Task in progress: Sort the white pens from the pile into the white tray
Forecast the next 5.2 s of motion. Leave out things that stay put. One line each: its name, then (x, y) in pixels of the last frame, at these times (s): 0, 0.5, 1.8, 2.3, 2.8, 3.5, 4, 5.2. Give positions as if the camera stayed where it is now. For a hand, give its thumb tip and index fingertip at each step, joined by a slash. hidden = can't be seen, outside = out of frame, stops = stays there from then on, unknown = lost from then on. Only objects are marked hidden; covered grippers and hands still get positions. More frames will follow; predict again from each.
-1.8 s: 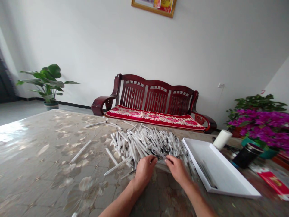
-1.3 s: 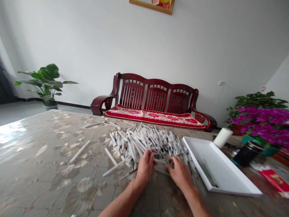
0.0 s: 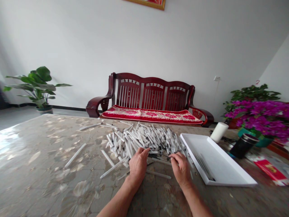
white pen: (151, 153) (156, 156) (153, 153) (152, 153) (152, 152) (155, 154) stops
left hand: (147, 154)/(150, 150) (154, 161)/(158, 156) (153, 148)/(152, 153) (153, 148)/(151, 152) (154, 148)/(151, 152) (155, 149)/(152, 153) stops
right hand: (173, 158)/(169, 158) (167, 161)/(162, 154) (174, 152)/(171, 151) (173, 160)/(169, 159) (173, 158)/(171, 159) (165, 155)/(166, 155) (165, 156)/(166, 155) (165, 156)/(165, 161)

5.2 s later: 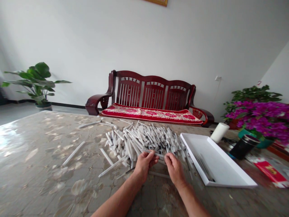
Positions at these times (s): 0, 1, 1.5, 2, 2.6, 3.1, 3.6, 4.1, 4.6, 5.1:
white pen: (156, 154) (156, 154) (157, 154) (158, 153) (157, 166) (143, 149) (143, 147) (147, 150) stops
left hand: (156, 150)/(154, 153) (157, 150)/(154, 153) (156, 150)/(154, 153) (159, 153)/(158, 153) (160, 160)/(162, 168) (148, 144)/(145, 147) (150, 146)/(147, 148) (151, 146)/(148, 149) stops
right hand: (165, 156)/(164, 161) (166, 155)/(164, 162) (166, 155)/(164, 160) (170, 152)/(169, 162) (165, 154)/(167, 164) (165, 156)/(160, 146) (167, 155)/(162, 146) (167, 156)/(161, 146) (167, 157)/(160, 152) (165, 156)/(163, 154)

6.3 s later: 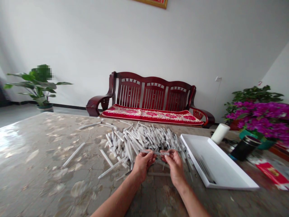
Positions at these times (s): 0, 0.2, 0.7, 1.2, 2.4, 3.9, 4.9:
white pen: (156, 153) (155, 153) (155, 155) (157, 153) (210, 166) hidden hidden
white pen: (159, 174) (159, 174) (159, 174) (159, 174) hidden hidden (158, 156)
left hand: (155, 151)/(152, 152) (155, 151)/(152, 153) (158, 155)/(155, 155) (159, 154)/(156, 153) (153, 167)/(159, 169) (157, 167)/(158, 169) (152, 163)/(153, 162)
right hand: (165, 154)/(167, 153) (164, 155)/(163, 151) (164, 155)/(163, 157) (165, 154)/(164, 152) (206, 157)/(209, 163) (168, 156)/(164, 155) (169, 157)/(166, 157)

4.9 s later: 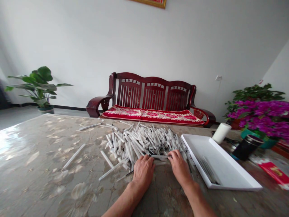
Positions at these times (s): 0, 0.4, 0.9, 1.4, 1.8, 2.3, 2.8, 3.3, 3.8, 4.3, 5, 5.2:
white pen: (159, 157) (157, 156) (149, 149) (155, 153) (159, 155) (155, 152) (157, 154) (159, 155) (160, 156) (161, 157) (162, 159) (162, 159)
left hand: (153, 164)/(154, 163) (154, 153)/(155, 157) (149, 151)/(151, 150) (151, 155)/(155, 153) (155, 157)/(158, 156) (152, 154)/(156, 152) (153, 157)/(156, 154) (154, 158)/(157, 156) (155, 159)/(158, 157) (156, 159)/(159, 158) (158, 162)/(161, 161) (157, 161)/(160, 159)
right hand: (170, 157)/(167, 157) (164, 159)/(160, 158) (178, 150)/(174, 150) (182, 150)/(178, 149) (171, 152)/(165, 151) (174, 157)/(169, 154) (170, 157)/(169, 158) (167, 155)/(166, 154) (167, 156)/(165, 155) (167, 157)/(165, 156) (167, 155)/(166, 164) (168, 155)/(166, 164)

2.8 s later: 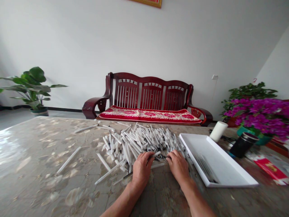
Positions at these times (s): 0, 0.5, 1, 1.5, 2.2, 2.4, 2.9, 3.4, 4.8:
white pen: (155, 154) (157, 156) (158, 157) (159, 157) (161, 160) (160, 159) (152, 152) (136, 150) (152, 153)
left hand: (152, 158)/(154, 155) (153, 158)/(155, 156) (153, 159)/(157, 158) (154, 159)/(157, 158) (156, 163)/(159, 162) (156, 161)/(159, 160) (150, 154)/(151, 153) (137, 145)/(137, 150) (149, 150)/(146, 152)
right hand: (168, 157)/(167, 158) (165, 156)/(164, 154) (165, 156)/(163, 155) (165, 157)/(163, 157) (165, 155)/(164, 164) (166, 155)/(164, 165) (171, 152)/(167, 157) (168, 161)/(162, 157) (166, 157)/(161, 154)

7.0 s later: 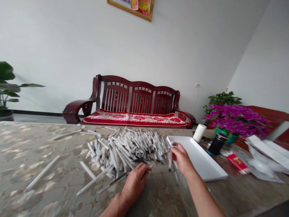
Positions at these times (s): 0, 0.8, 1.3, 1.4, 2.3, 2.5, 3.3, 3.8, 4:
white pen: (170, 158) (192, 162) hidden hidden hidden hidden hidden hidden hidden
translucent white pen with dark end: (113, 183) (113, 183) (113, 183) (113, 183) (109, 184) (110, 186) (131, 157) (125, 157) (126, 156)
left hand: (148, 172)/(153, 173) (147, 174)/(150, 176) (144, 174)/(146, 176) (144, 172)/(146, 175) (144, 170)/(145, 173) (143, 170)/(144, 173) (136, 153)/(136, 158) (131, 152)/(131, 157) (129, 152)/(129, 157)
right hand: (171, 148)/(172, 145) (188, 156)/(186, 155) (148, 159)/(144, 156) (144, 157)/(140, 154) (150, 150)/(147, 147) (143, 147)/(143, 144) (149, 159)/(145, 159) (153, 161)/(152, 163) (154, 159)/(153, 160)

